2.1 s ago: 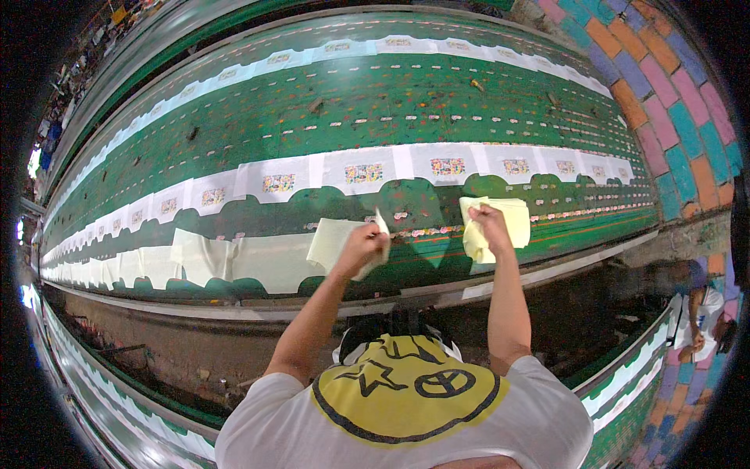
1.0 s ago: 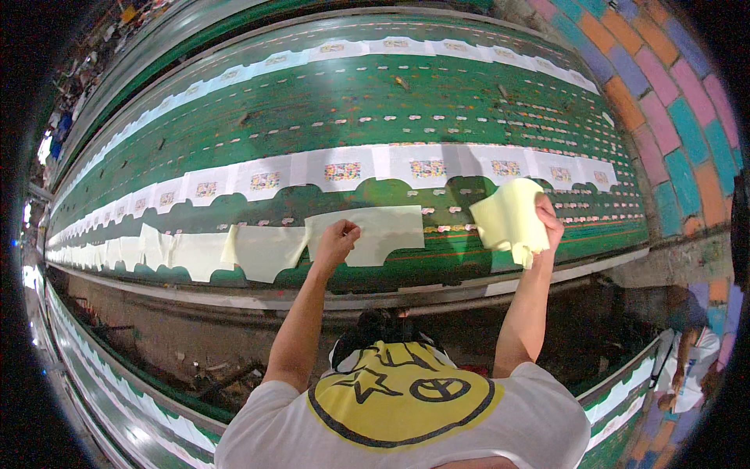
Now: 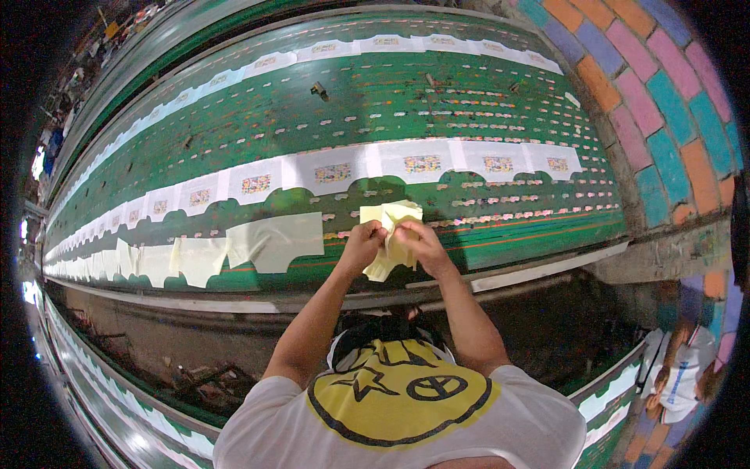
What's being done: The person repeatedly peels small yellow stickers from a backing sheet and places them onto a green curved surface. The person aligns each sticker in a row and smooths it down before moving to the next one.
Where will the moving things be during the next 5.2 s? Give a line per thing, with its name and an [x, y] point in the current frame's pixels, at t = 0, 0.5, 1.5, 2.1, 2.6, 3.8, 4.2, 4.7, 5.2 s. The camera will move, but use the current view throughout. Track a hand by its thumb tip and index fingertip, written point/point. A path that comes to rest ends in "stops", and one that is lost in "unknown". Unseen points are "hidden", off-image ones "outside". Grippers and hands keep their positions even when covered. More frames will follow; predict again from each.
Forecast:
stack of yellow fabric pieces: [390, 238] [437, 226] [487, 229] [527, 233] [526, 229] [586, 226] [579, 228] [633, 208] [587, 219]
pale yellow fabric piece: hidden [377, 225] [363, 237] stops
pale yellow fabric piece: hidden hidden [444, 224] [466, 226] stops
left hand: [386, 232]/[385, 239] [348, 223]/[351, 228] [446, 228]/[436, 230] [525, 221]/[519, 225] [525, 212]/[523, 205] [603, 220]/[586, 205] [599, 221]/[587, 210] [540, 184]/[535, 182] [574, 218]/[564, 210]
right hand: [399, 236]/[395, 232] [468, 211]/[455, 204] [485, 220]/[478, 213] [545, 224]/[545, 208] [531, 221]/[529, 218] [589, 220]/[586, 219] [586, 220]/[582, 221] [649, 199]/[641, 191] [573, 215]/[568, 208]

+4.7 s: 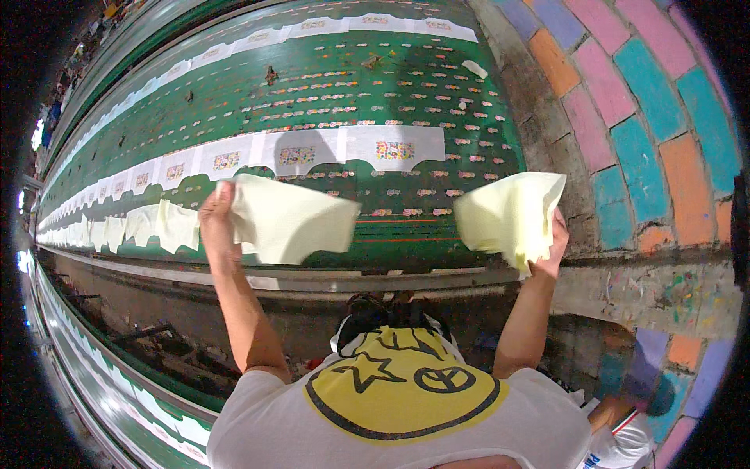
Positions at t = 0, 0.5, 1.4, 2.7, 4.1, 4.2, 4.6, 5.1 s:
stack of yellow fabric pieces: [513, 218] [447, 225] [600, 221] [535, 78] [523, 36] [509, 25] [474, 29] [527, 44]
pale yellow fabric piece: [291, 219] [326, 202] stops
pale yellow fabric piece: hidden [392, 211] [436, 218] stops
left hand: [228, 183]/[240, 180] [401, 222]/[388, 210] [566, 220]/[560, 211] [516, 99]/[513, 103] [495, 112]/[493, 116] [495, 111]/[493, 114] [493, 108]/[491, 114] [496, 98]/[492, 102]
right hand: [551, 208]/[537, 192] [414, 217]/[411, 207] [606, 206]/[601, 203] [543, 55]/[534, 51] [527, 23]/[525, 24] [514, 9]/[514, 9] [498, 30]/[496, 33] [525, 21]/[524, 22]

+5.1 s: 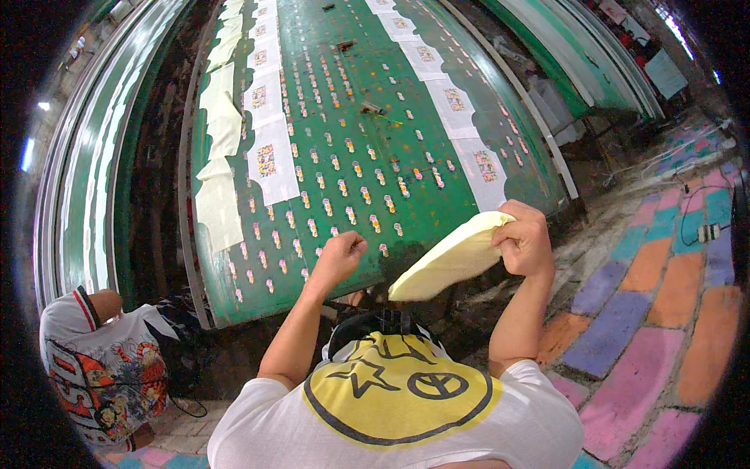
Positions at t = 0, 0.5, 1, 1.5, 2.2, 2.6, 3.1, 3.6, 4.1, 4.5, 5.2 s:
stack of yellow fabric pieces: [451, 256] [471, 196] [388, 196] [377, 273] [335, 213] [338, 308] [403, 240] [427, 249] [485, 257] [543, 239] [598, 190]
left hand: [364, 245]/[361, 244] [354, 255]/[348, 255] [320, 250]/[322, 254] [314, 247]/[319, 251] [288, 264]/[294, 267] [287, 260]/[294, 262] [334, 254]/[333, 254] [431, 264]/[413, 261] [482, 256]/[478, 255] [530, 233]/[534, 232] [594, 183]/[592, 185]
right hand: [503, 241]/[498, 239] [514, 177]/[508, 174] [413, 231]/[401, 232] [429, 262]/[416, 263] [354, 254]/[341, 257] [366, 285]/[357, 288] [403, 248]/[397, 238] [436, 255]/[424, 246] [503, 251]/[512, 226] [551, 231]/[557, 219] [602, 190]/[600, 186]

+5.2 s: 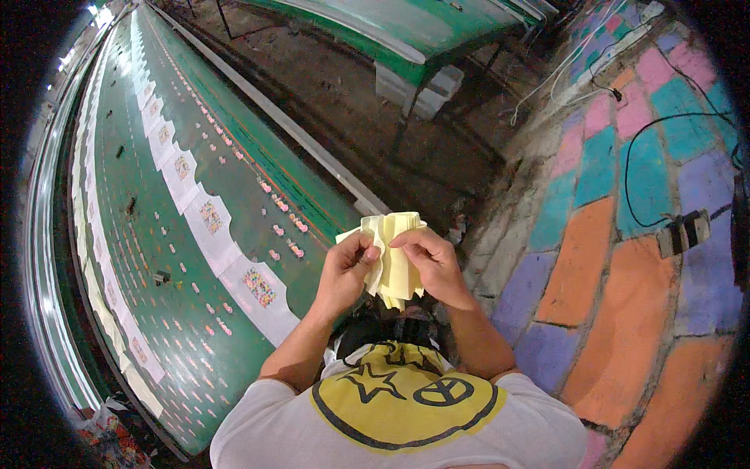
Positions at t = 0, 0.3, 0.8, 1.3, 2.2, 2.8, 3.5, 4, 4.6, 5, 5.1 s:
stack of yellow fabric pieces: [393, 254] [402, 225] [430, 155] [416, 126] [299, 109] [254, 121] [211, 91] [246, 156] [237, 136] [233, 112] [235, 110]
pale yellow fabric piece: hidden hidden hidden hidden [310, 169] [316, 293] [303, 242] stops
pale yellow fabric piece: hidden hidden hidden hidden hidden hidden hidden [274, 205] [267, 189] stops
left hand: [378, 248]/[377, 252] [388, 221]/[386, 216] [442, 165]/[433, 162] [418, 142]/[408, 143] [323, 201]/[296, 202] [331, 275]/[310, 282] [272, 214]/[266, 226] [290, 213]/[290, 218] [248, 141]/[250, 151] [229, 112]/[231, 117] [227, 106]/[230, 110]
right hand: [404, 246]/[395, 243] [394, 213]/[394, 206] [437, 136]/[431, 138] [415, 110]/[413, 113] [275, 81]/[272, 90] [226, 100]/[231, 104] [191, 91]/[191, 94] [259, 190]/[258, 195] [239, 141]/[235, 147] [226, 100]/[206, 104] [228, 96]/[218, 102]

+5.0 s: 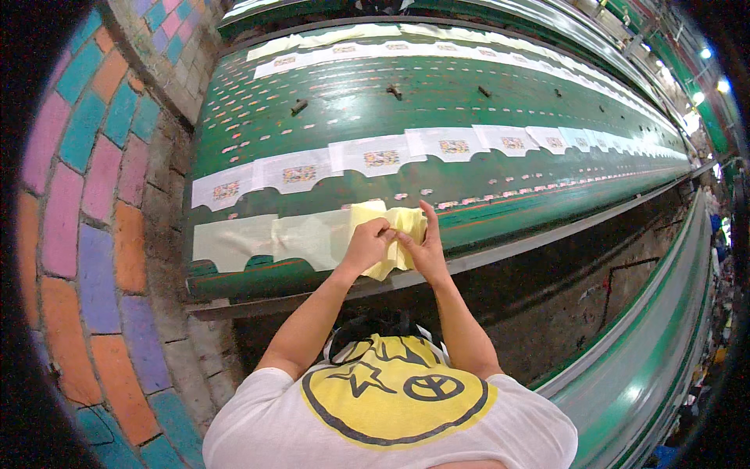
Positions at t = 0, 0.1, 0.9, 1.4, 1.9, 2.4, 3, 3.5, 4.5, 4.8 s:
stack of yellow fabric pieces: [387, 237] [396, 241] [428, 247] [436, 233] [499, 196] [540, 180] [570, 175] [508, 203] [559, 196] [578, 199]
pale yellow fabric piece: hidden hidden hidden hidden [394, 201] [374, 209] [415, 214] stops
pale yellow fabric piece: hidden hidden hidden hidden hidden hidden hidden [467, 205] [500, 205] [500, 205]
left hand: [394, 232]/[389, 233] [409, 233]/[407, 235] [441, 241]/[435, 243] [440, 220]/[438, 220] [357, 175]/[359, 172] [421, 197]/[417, 198] [468, 212]/[464, 209] [455, 214]/[450, 211] [559, 188]/[558, 194] [582, 192]/[580, 200]
right hand: [404, 232]/[418, 205] [423, 238]/[424, 222] [448, 247]/[444, 246] [458, 219]/[456, 222] [545, 174]/[526, 169] [560, 164]/[549, 159] [584, 158]/[572, 152] [481, 205]/[473, 201] [570, 194]/[566, 188] [586, 196]/[583, 196]

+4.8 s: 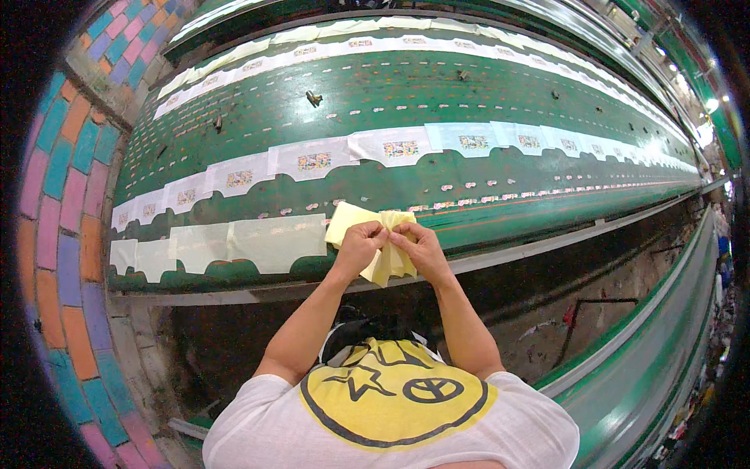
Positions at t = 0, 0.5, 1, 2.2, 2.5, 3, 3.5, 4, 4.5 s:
stack of yellow fabric pieces: [375, 242] [487, 208] [478, 200] [467, 210] [475, 206] [519, 221] [532, 217] [531, 210] [551, 208]
pale yellow fabric piece: hidden [352, 224] [306, 215] [345, 231] stops
pale yellow fabric piece: hidden hidden hidden [413, 216] [442, 208] stops
left hand: [388, 230]/[386, 242] [309, 199]/[312, 201] [325, 202]/[324, 199] [389, 214]/[392, 213] [448, 214]/[442, 216] [526, 217]/[521, 223] [543, 221]/[539, 222] [535, 203]/[532, 205] [560, 201]/[558, 203]
right hand: [392, 237]/[392, 236] [517, 185]/[506, 178] [468, 184]/[468, 185] [430, 208]/[431, 207] [465, 211]/[462, 204] [540, 218]/[542, 204] [546, 220]/[540, 219] [543, 200]/[538, 205] [565, 199]/[561, 204]

